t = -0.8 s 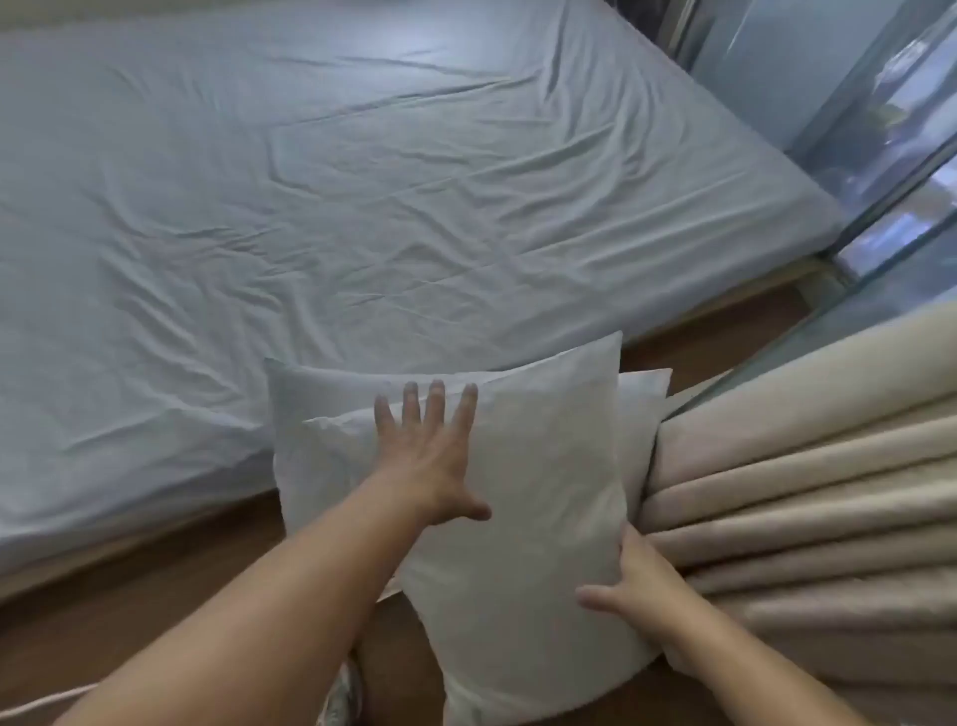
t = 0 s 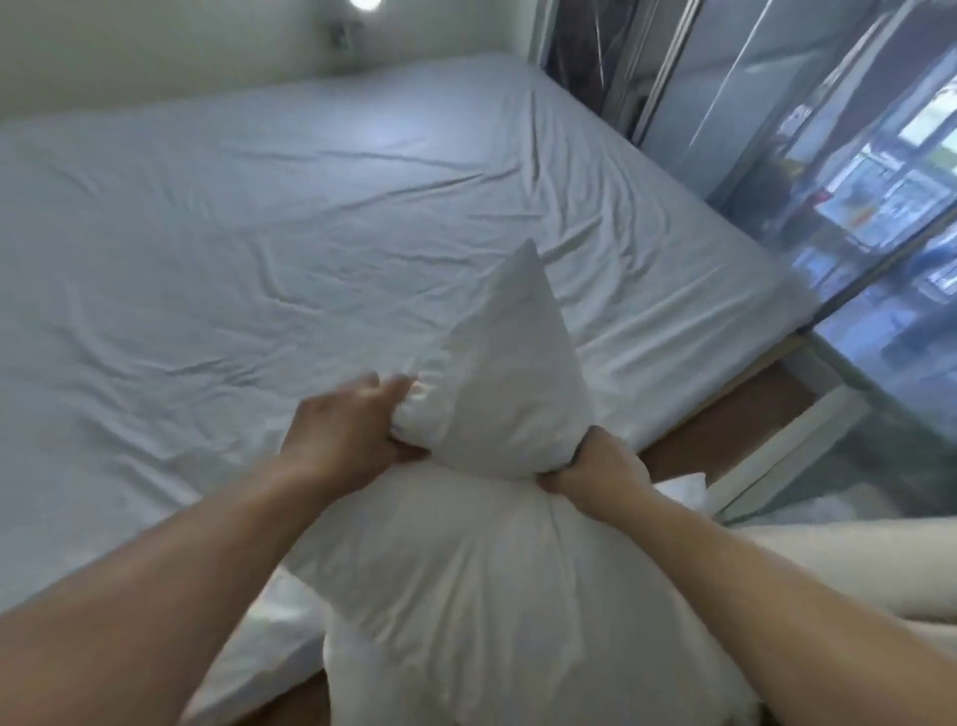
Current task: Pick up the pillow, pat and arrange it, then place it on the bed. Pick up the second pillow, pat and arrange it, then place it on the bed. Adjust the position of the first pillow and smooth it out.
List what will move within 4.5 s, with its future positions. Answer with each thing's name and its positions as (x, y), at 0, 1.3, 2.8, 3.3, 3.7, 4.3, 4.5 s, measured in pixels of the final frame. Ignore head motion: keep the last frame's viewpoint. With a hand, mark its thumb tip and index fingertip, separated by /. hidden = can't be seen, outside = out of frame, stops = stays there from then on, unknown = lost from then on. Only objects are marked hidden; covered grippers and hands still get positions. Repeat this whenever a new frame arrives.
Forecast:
white pillow with gold lettering: (508, 539) (359, 329) stops
white pillow with gold lettering: (374, 689) (518, 611) (174, 147) (254, 270) (258, 259) outside outside
left hand: (432, 445)/(416, 375) (472, 607)/(462, 569) (48, 101)/(28, 75) (224, 205)/(217, 201) (225, 203)/(218, 213) outside outside
right hand: (536, 478)/(553, 450) (559, 580)/(559, 563) (190, 105)/(194, 72) (256, 228)/(284, 224) (252, 209)/(277, 231) outside/(8, 92) outside/(8, 128)

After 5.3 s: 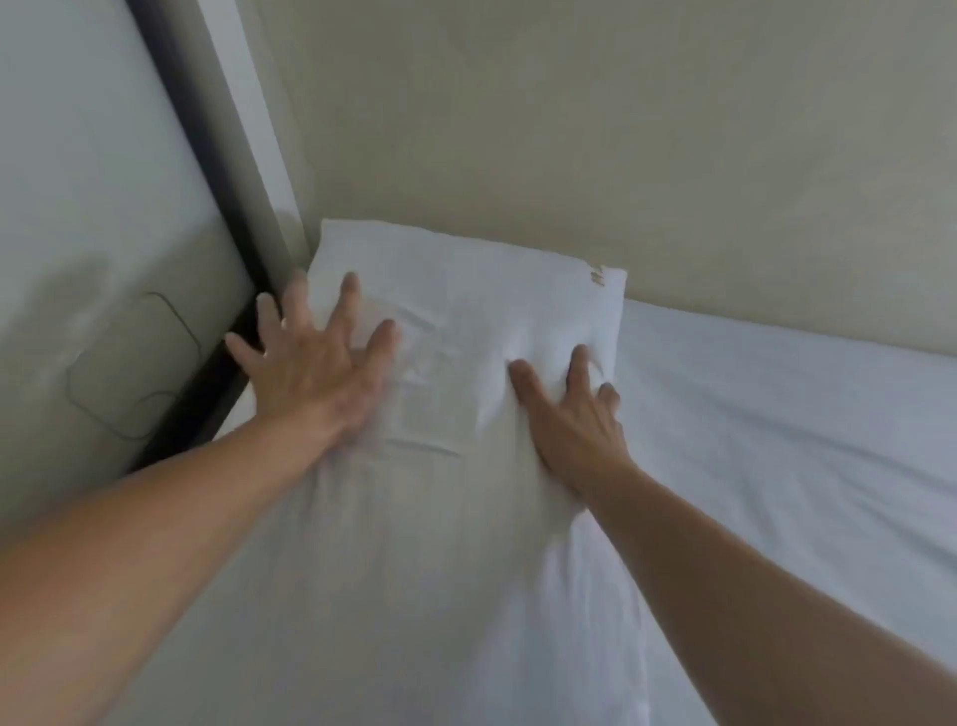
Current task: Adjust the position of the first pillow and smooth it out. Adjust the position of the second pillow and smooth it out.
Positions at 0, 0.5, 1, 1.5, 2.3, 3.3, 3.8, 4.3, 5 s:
white pillow with gold lettering: (441, 472) (445, 459) (416, 532) (423, 473) stops
left hand: (386, 330)/(342, 288) (392, 384)/(360, 339) (332, 610)/(325, 510) outside unknown
right hand: (519, 368)/(582, 346) (469, 371)/(518, 312) (406, 617)/(441, 517) outside unknown

